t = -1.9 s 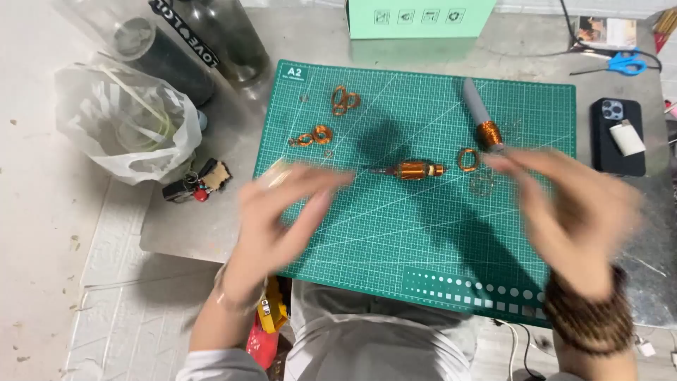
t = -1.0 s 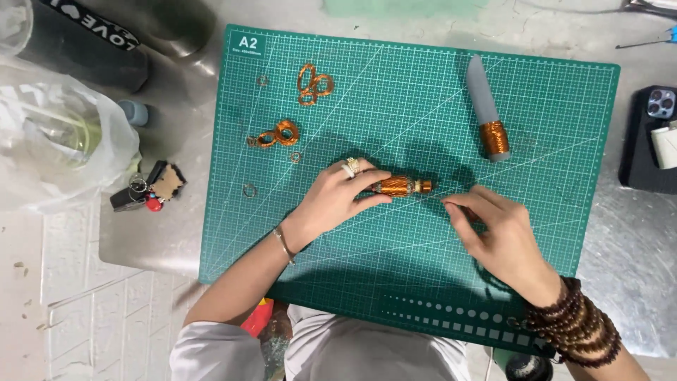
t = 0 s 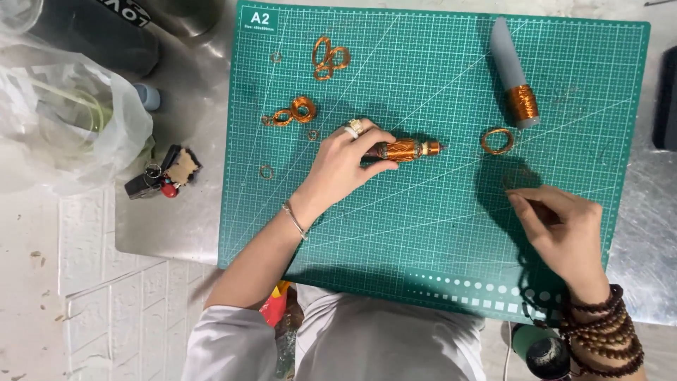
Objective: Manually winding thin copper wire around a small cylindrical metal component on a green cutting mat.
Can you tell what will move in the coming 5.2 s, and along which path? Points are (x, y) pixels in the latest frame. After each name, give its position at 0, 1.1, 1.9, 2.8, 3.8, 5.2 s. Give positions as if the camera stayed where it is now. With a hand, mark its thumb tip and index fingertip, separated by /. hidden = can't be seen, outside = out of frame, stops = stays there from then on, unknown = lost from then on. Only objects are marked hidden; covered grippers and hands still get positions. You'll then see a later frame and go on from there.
copper-wound cylindrical motor armature: (402, 150) (404, 147) (406, 139) (405, 147) (407, 142) (412, 140)
thin copper wire strand: (505, 187) (508, 186) (510, 206) (504, 211) (505, 209) (624, 226)
left hand: (398, 166)/(391, 141) (395, 161)/(392, 139) (395, 150)/(397, 124) (394, 161)/(390, 134) (364, 145)/(415, 145) (368, 145)/(421, 139)
right hand: (513, 198)/(510, 196) (520, 194)/(517, 195) (524, 223)/(519, 217) (521, 226)/(519, 221) (521, 229)/(518, 219) (665, 255)/(661, 256)

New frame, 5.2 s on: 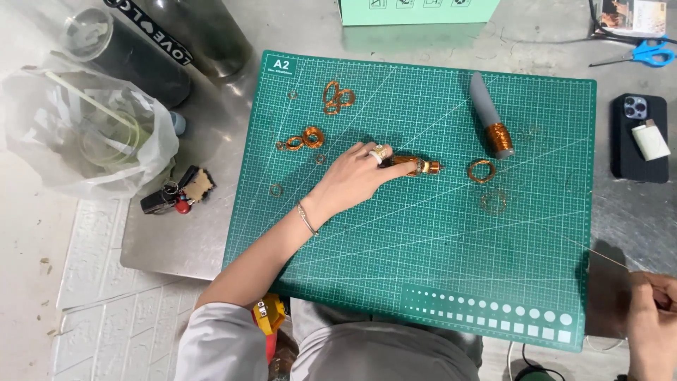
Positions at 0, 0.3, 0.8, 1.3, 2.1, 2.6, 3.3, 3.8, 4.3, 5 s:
thin copper wire strand: (598, 253) (621, 262) hidden hidden hidden hidden (432, 171) (424, 166) (419, 170) (412, 179)
left hand: (368, 169)/(414, 163) (370, 166)/(413, 161) (387, 167)/(412, 162) (390, 169)/(414, 162) (372, 165)/(413, 160) (372, 165)/(413, 160) (383, 167)/(410, 162) (390, 169)/(410, 162) (405, 181)/(411, 164) (407, 180)/(409, 182)
right hand: (637, 279)/(633, 280) (661, 278)/(646, 283) (428, 276)/(411, 265) (424, 250)/(413, 250) outside/(676, 155) (619, 156)/(626, 172) (431, 175)/(431, 180) (426, 168)/(426, 170) (424, 174)/(421, 174) (419, 180)/(412, 181)

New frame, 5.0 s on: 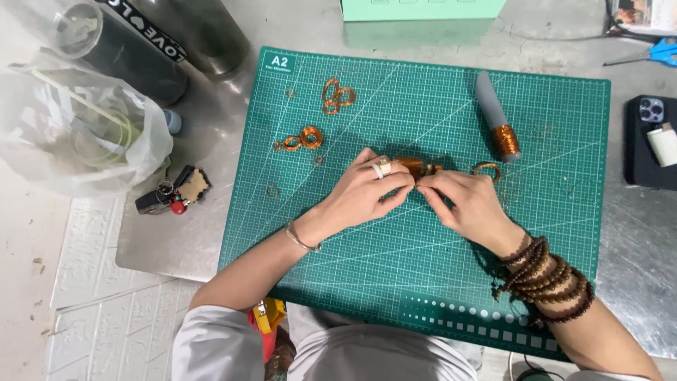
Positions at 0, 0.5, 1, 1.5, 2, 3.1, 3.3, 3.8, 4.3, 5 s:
thin copper wire strand: (416, 185) (434, 176) (510, 207) (530, 191) (538, 187) (537, 203) (532, 201) (525, 175) (455, 189) (429, 173)
left hand: (411, 186)/(412, 188) (393, 168)/(398, 161) (399, 179)/(402, 151) (398, 187)/(400, 165) (394, 184)/(399, 175) (396, 180)/(403, 165) (397, 178)/(407, 163) (374, 176)/(412, 165) (383, 172)/(412, 164) (395, 173)/(409, 169)
right hand: (424, 186)/(415, 186) (437, 180)/(434, 182) (532, 222)/(520, 214) (613, 175)/(614, 176) (594, 173)/(595, 165) (569, 198)/(570, 200) (559, 209)/(563, 215) (576, 174)/(579, 168) (463, 199)/(464, 195) (433, 171)/(433, 173)

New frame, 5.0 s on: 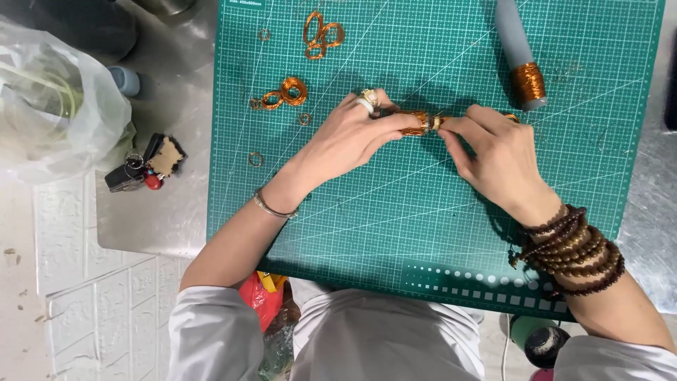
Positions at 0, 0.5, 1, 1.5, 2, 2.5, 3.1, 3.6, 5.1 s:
copper-wound cylindrical motor armature: (413, 123) (413, 124) (414, 124) (415, 124) (413, 132) (417, 141) (424, 153) (431, 175) (433, 172)
thin copper wire strand: (439, 129) (435, 129) (433, 127) (434, 130) (433, 132) (438, 141) (449, 153) (457, 176) (455, 177)
left hand: (399, 132)/(416, 125) (398, 134)/(416, 127) (400, 135)/(419, 125) (405, 138)/(423, 124) (404, 144)/(426, 131) (407, 152)/(426, 143) (411, 166)/(428, 152) (414, 187)/(431, 173) (418, 185)/(434, 172)
right hand: (445, 126)/(445, 129) (441, 132)/(439, 133) (438, 134)/(437, 130) (437, 135)/(433, 131) (436, 138)/(432, 138) (440, 145)/(434, 153) (451, 161)/(455, 156) (461, 189)/(467, 184) (456, 184)/(459, 185)

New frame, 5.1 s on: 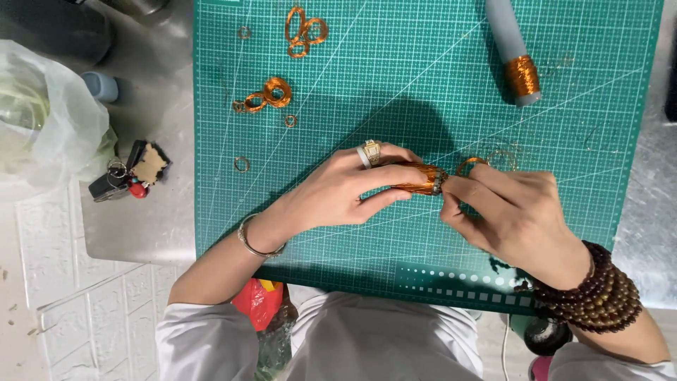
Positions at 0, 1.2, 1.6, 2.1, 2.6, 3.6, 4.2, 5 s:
copper-wound cylindrical motor armature: (422, 179) (411, 173) stops
thin copper wire strand: (444, 183) (434, 172) (436, 172) (435, 171) (431, 167) (433, 166) stops
left hand: (406, 193)/(422, 179) (397, 188)/(413, 173) stops
right hand: (446, 191)/(449, 192) (437, 185)/(442, 183) (439, 186)/(446, 183) (438, 182)/(441, 180) (438, 182)/(436, 175) (448, 176)/(436, 174) (432, 184)/(442, 169) (437, 175)/(447, 170)

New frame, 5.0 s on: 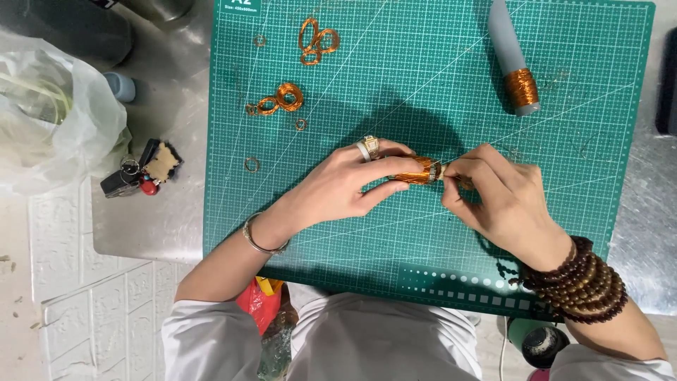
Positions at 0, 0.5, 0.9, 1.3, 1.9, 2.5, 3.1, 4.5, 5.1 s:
thin copper wire strand: (443, 169) (442, 170) (441, 171) (438, 172) (439, 174) (435, 170) (429, 160) stops
right hand: (442, 176)/(451, 171) (440, 178)/(449, 172) (444, 171)/(441, 176) (439, 173)/(438, 177) (439, 181)/(446, 184) (438, 176)/(442, 183) (439, 163)/(437, 167) (441, 170)/(438, 175) (441, 173)/(435, 174)

